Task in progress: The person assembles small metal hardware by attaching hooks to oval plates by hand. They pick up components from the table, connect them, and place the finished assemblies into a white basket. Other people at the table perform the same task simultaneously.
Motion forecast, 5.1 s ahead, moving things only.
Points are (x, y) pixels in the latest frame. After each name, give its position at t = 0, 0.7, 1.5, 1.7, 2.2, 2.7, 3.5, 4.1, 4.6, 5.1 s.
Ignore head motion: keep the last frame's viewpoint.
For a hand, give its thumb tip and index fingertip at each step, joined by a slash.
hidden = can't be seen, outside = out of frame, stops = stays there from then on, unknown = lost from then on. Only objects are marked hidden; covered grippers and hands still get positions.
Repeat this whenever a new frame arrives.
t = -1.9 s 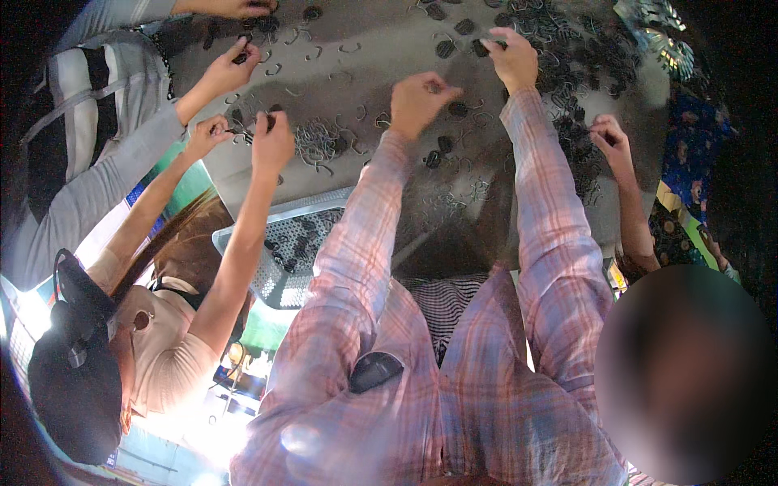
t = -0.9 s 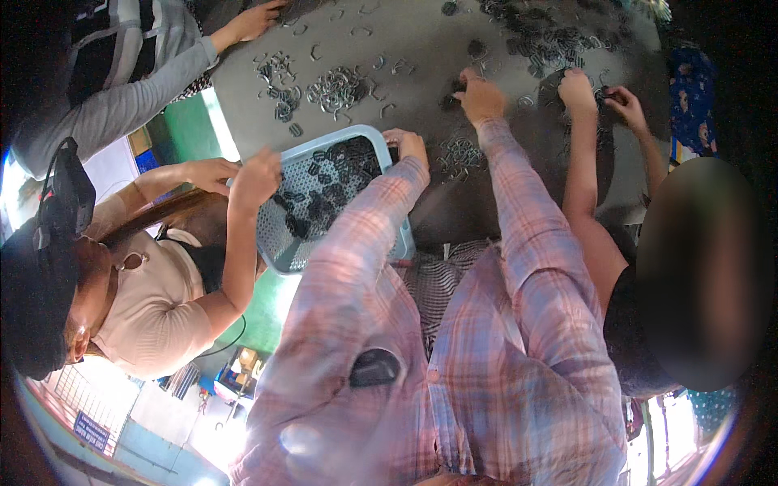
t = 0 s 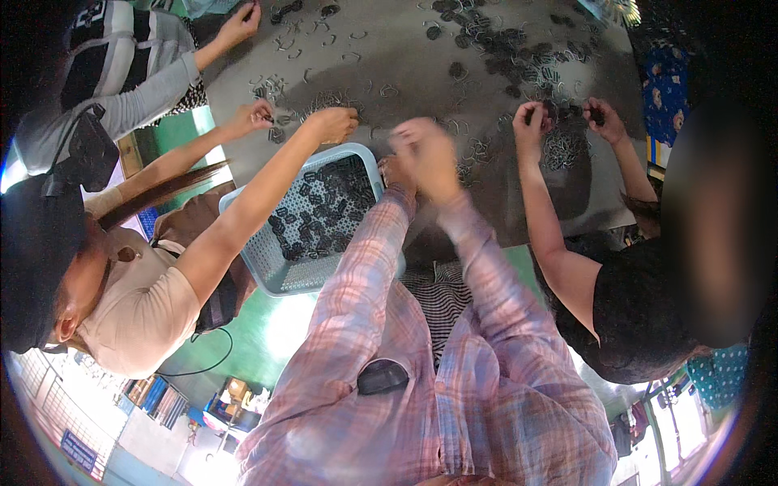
dense pile of metal hooks: (331, 107) (331, 107) (331, 107) (331, 107) (331, 107) (331, 107) (331, 107) (331, 107) (311, 126) (426, 153)
left hand: (389, 161)/(382, 156) (405, 162)/(396, 142) (344, 186)/(337, 167) (408, 159)/(404, 136) (450, 149)/(443, 132) (453, 70)/(446, 58) (409, 80)/(427, 80) (384, 93)/(394, 110) (342, 226)/(354, 243) (321, 238)/(334, 254)
right hand: (396, 147)/(400, 134) (426, 127)/(430, 114) (427, 140)/(433, 110) (436, 180)/(437, 153) (462, 119)/(464, 107) (462, 87)/(474, 77) (433, 99)/(442, 93) (415, 60)/(419, 48) (315, 142)/(298, 128) (374, 100)/(356, 83)

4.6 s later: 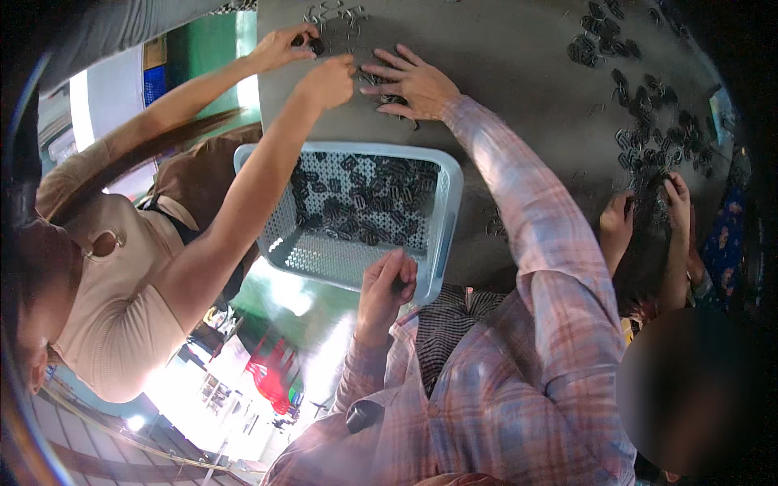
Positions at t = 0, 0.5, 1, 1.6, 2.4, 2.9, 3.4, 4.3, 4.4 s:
light blue perforated plastic basket: (353, 216) (353, 216) (353, 211) (353, 208) (365, 215) (358, 216) (379, 221) (338, 187) (338, 187)
dense pile of metal hooks: (389, 92) (510, 186) (510, 186) (510, 186) (510, 186) hidden hidden hidden hidden
small loose bunch of metal hooks: (337, 21) (337, 21) (326, 55) hidden hidden hidden hidden hidden hidden
left hand: (394, 254)/(402, 278) (356, 237)/(366, 261) (367, 240)/(377, 259) (350, 239)/(364, 255) (354, 233)/(371, 246) (376, 224)/(383, 234) (372, 216)/(375, 203) (528, 155)/(519, 122) (545, 180)/(552, 152)
right hand: (386, 114)/(370, 86) (486, 102)/(474, 70) (311, 69)/(297, 53) outside (466, 10)/outside (448, 161)/(424, 150) (513, 87)/(510, 59) (600, 153)/(607, 141) (598, 169)/(603, 153)

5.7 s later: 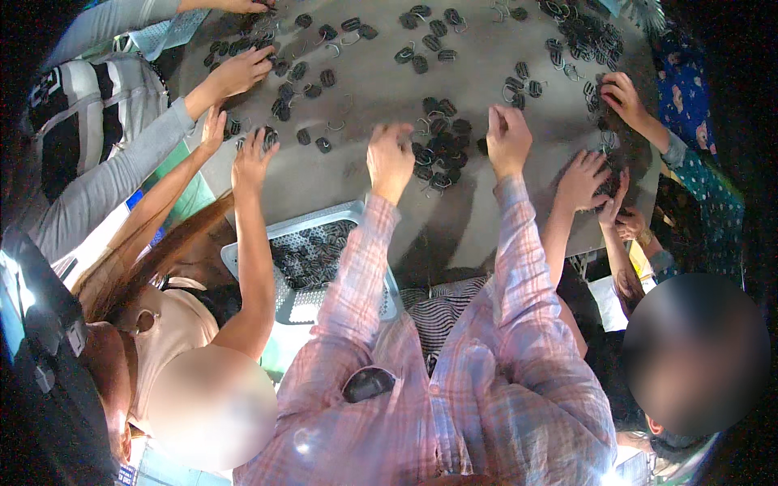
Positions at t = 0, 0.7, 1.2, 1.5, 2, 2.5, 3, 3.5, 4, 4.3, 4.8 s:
light blue perforated plastic basket: (306, 261) (306, 261) (306, 261) (306, 261) (306, 261) (306, 261) (306, 261) (306, 261) (306, 261) (306, 261) (303, 299)
left hand: (405, 141)/(406, 128) (416, 104)/(403, 80) (412, 77)/(410, 69) (426, 104)/(412, 90) (369, 96)/(374, 93) (432, 117)/(414, 110) (403, 121)/(407, 114) (408, 157)/(409, 155) (416, 142)/(403, 126) (402, 155)/(393, 142) (303, 261)/(299, 252)
right hand: (485, 111)/(487, 107) (445, 58)/(463, 48) (465, 94)/(463, 80) (469, 122)/(474, 107) (457, 102)/(454, 105) (449, 130)/(468, 125) (462, 152)/(460, 146) (442, 148)/(453, 140) (434, 146)/(442, 125) (425, 147)/(433, 135) (332, 271)/(329, 259)

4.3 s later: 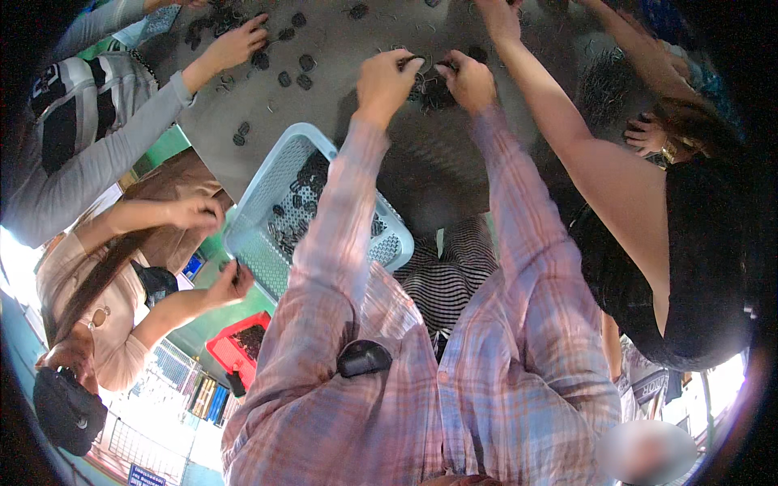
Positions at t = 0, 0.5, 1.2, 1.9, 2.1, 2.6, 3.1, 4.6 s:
light blue perforated plastic basket: (301, 213) (312, 260) (322, 146) stops
left hand: (420, 63)/(406, 57) (309, 204)/(303, 194) (415, 114)/(404, 92) (438, 92)/(430, 82) (436, 115)/(424, 101) (445, 123)/(430, 109) (419, 145)/(406, 138) (459, 81)/(457, 83)
right hand: (439, 66)/(445, 56) (348, 204)/(344, 187) (450, 121)/(455, 114) (453, 101)/(460, 85) (468, 120)/(466, 109) (468, 135)/(479, 121) (496, 139)/(494, 141) (501, 128)/(504, 132)

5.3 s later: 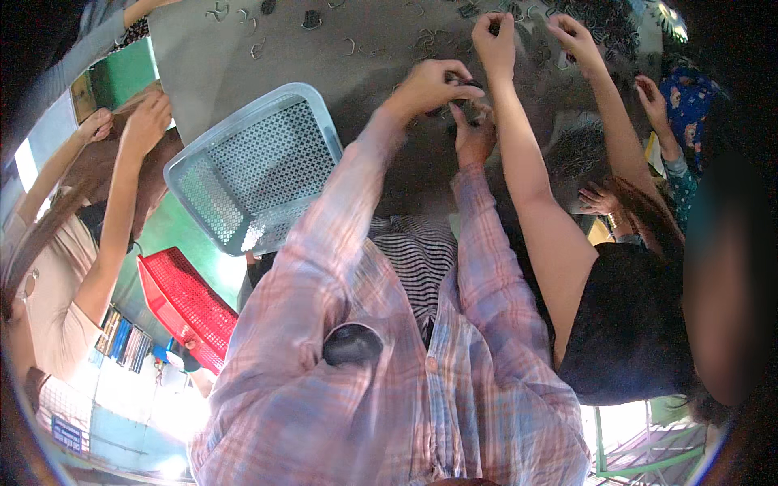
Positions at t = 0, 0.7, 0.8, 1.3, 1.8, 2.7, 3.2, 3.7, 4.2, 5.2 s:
light blue perforated plastic basket: (258, 170) (258, 170) (258, 170) (258, 170) (258, 170) (309, 142) (364, 131) (335, 149) stops
left hand: (465, 90)/(461, 79) (340, 166)/(342, 123) (316, 138)/(321, 105) (403, 75)/(404, 64) (421, 71)/(421, 64) (247, 195)/(213, 182) (237, 199)/(217, 176) (183, 161)/(171, 136) (244, 48)/(239, 10) (223, 56)/(230, 50)
right hand: (453, 106)/(473, 107) (367, 116)/(379, 109) (344, 141)/(353, 132) (427, 113)/(445, 109) (414, 91)/(427, 87) (407, 146)/(427, 118) (441, 158)/(474, 147) (174, 211)/(162, 199) (242, 86)/(259, 70) (247, 76)/(260, 73)

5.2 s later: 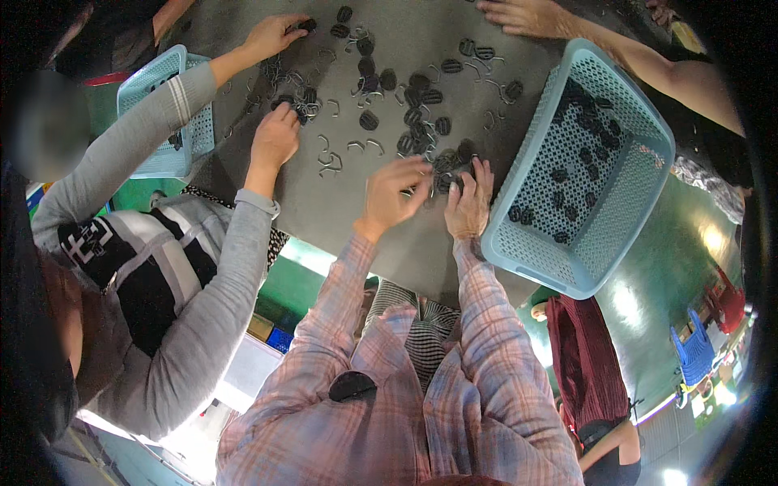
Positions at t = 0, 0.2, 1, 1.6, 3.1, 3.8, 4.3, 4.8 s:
left hand: (429, 179)/(429, 171) (427, 99)/(411, 85) (479, 58)/(477, 40) (449, 54)/(445, 45) (404, 125)/(403, 124) (430, 120)/(417, 106) (380, 86)/(355, 68) (418, 85)/(415, 66)
right hand: (456, 184)/(464, 173) (455, 171)/(470, 159) (508, 79)/(529, 92) (490, 127)/(488, 125) (461, 189)/(474, 192) (413, 178)/(426, 167) (541, 208)/(556, 201) (429, 143)/(440, 133)

